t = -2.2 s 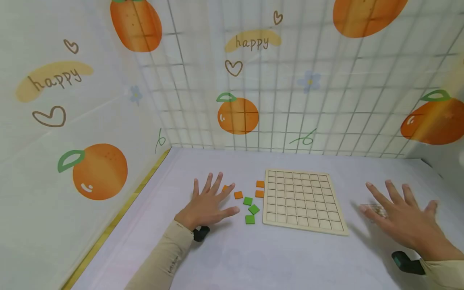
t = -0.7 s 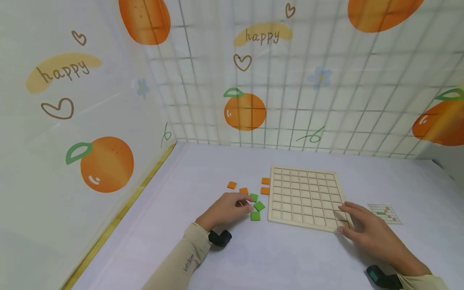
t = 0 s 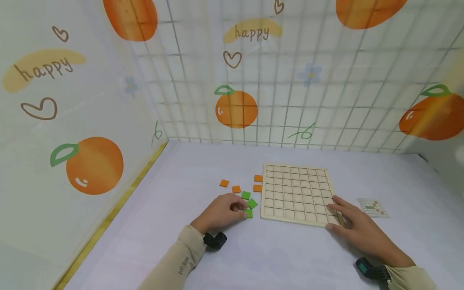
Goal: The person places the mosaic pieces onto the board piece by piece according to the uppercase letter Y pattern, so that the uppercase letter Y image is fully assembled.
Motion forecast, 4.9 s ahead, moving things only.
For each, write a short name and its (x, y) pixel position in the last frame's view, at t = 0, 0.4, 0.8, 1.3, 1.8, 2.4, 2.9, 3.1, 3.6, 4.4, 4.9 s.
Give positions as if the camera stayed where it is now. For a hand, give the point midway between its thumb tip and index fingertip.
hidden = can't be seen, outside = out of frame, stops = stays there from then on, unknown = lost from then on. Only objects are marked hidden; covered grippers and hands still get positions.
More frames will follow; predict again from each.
green square mosaic tile: (248, 213) (248, 213) (248, 213) (246, 211) (246, 207) (254, 199) (264, 193) (266, 193) (270, 190) (284, 192) (294, 198)
left hand: (246, 211) (247, 213) (247, 214) (246, 211) (246, 206) (255, 198) (264, 193) (266, 192) (270, 190) (283, 191) (292, 197)

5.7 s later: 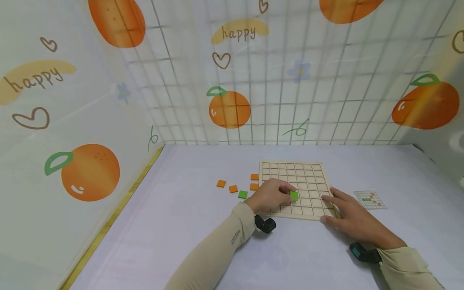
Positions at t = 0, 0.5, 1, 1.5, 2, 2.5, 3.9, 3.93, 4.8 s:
left hand: (293, 196) (295, 197) (294, 197) (294, 198) (295, 199) (294, 200) (293, 200) (294, 200) (269, 189)

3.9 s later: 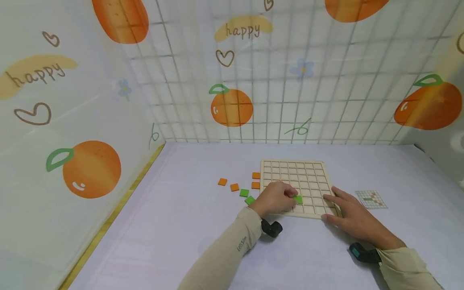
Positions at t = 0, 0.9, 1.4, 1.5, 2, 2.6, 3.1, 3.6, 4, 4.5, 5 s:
left hand: (296, 199) (272, 188) (250, 177) (248, 178) (243, 188) (248, 201) stops

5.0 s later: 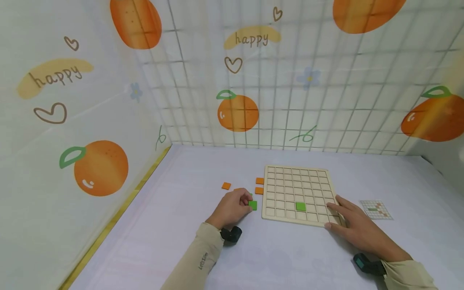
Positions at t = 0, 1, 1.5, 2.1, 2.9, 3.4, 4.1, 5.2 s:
green square mosaic tile: (252, 205) (253, 196) (256, 191) (268, 186) (282, 184) (287, 186) (294, 189) (296, 193)
left hand: (250, 205) (250, 193) (253, 188) (265, 184) (280, 184) (285, 186) (291, 188) (295, 192)

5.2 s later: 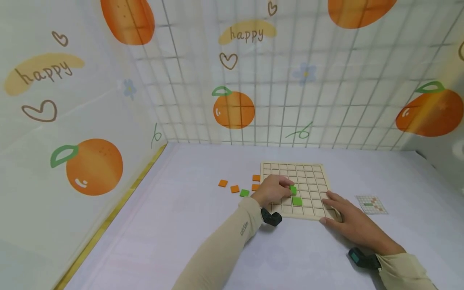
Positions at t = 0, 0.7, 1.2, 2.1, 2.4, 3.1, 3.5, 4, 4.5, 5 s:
left hand: (292, 189) (291, 190) (291, 191) (292, 192) (293, 192) (281, 183) (262, 182) (241, 179) (240, 185) (244, 190)

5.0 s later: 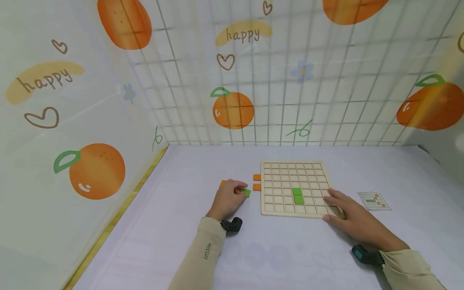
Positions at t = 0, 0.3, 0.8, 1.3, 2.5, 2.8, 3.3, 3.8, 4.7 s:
green square mosaic tile: (246, 193) (247, 193) (247, 193) (247, 193) (265, 182) (271, 177) (281, 176) (283, 179) (290, 178)
left hand: (245, 190) (246, 191) (248, 193) (248, 192) (266, 180) (273, 177) (282, 176) (283, 178) (288, 177)

